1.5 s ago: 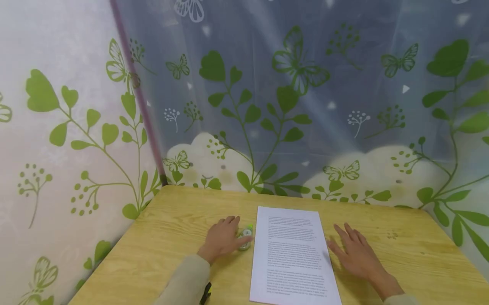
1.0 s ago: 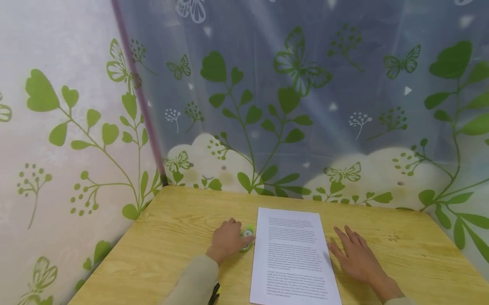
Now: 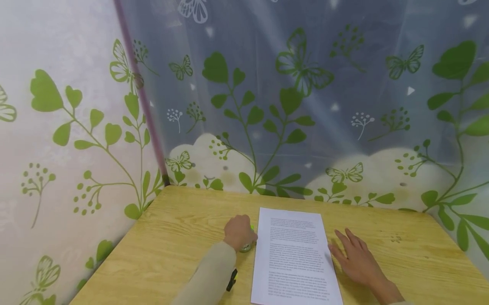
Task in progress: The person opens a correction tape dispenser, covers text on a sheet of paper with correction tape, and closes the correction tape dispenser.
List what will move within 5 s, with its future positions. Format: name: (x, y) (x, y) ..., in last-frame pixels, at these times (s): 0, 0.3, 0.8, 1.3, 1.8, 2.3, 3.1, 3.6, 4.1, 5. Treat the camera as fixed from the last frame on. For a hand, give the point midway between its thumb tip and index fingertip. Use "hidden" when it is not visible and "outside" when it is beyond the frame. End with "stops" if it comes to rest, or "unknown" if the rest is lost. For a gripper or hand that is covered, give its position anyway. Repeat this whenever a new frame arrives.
green correction tape dispenser: (249, 240) (250, 239) (244, 230) (256, 223) (271, 223) (285, 224) (300, 228) (302, 230) (301, 230) (305, 229)
left hand: (251, 230) (252, 230) (245, 221) (253, 211) (264, 214) (275, 216) (289, 220) (291, 222) (291, 221) (289, 227)
right hand: (328, 234) (328, 234) (329, 230) (326, 228) (323, 225) (313, 222) (304, 218) (303, 220) (302, 220) (311, 220)

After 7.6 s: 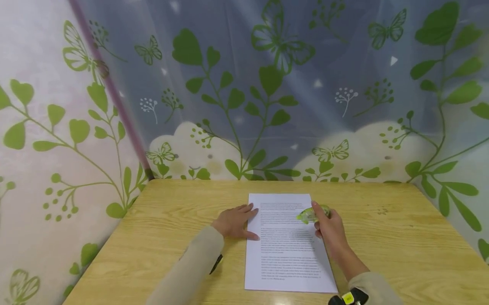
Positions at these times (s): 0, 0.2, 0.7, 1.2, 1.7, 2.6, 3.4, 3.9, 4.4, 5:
green correction tape dispenser: (310, 215) (310, 214) (312, 205) (310, 198) (295, 200) (274, 205) stops
right hand: (312, 204) (312, 202) (314, 195) (310, 190) (293, 192) (271, 197) (268, 198) stops

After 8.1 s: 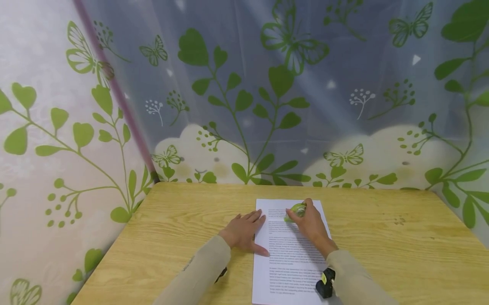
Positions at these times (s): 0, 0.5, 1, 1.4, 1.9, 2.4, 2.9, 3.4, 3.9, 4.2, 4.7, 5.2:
green correction tape dispenser: (296, 211) (300, 211) (304, 212) (306, 212) (309, 212) (311, 212) (314, 212) (318, 213) (322, 212) (325, 212) (329, 212) (330, 213)
right hand: (291, 206) (294, 206) (297, 206) (299, 206) (303, 206) (305, 207) (308, 206) (311, 206) (315, 206) (317, 206) (320, 206) (322, 208)

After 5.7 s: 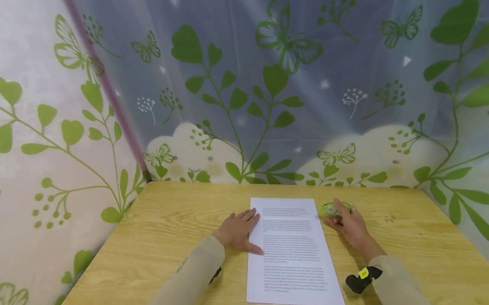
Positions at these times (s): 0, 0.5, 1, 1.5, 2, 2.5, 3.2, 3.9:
green correction tape dispenser: (334, 210) (329, 207) (297, 208) (278, 213) stops
right hand: (330, 200) (325, 196) (293, 198) (273, 205) stops

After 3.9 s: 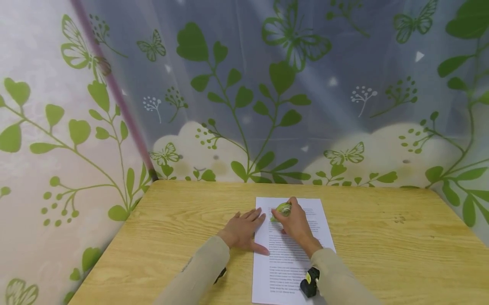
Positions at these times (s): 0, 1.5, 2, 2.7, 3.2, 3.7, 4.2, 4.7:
green correction tape dispenser: (282, 211) (289, 211) (291, 211) (295, 211) (297, 212) (301, 212) (304, 212) (310, 213)
right hand: (277, 206) (283, 207) (285, 207) (288, 208) (290, 208) (295, 208) (298, 208) (303, 208)

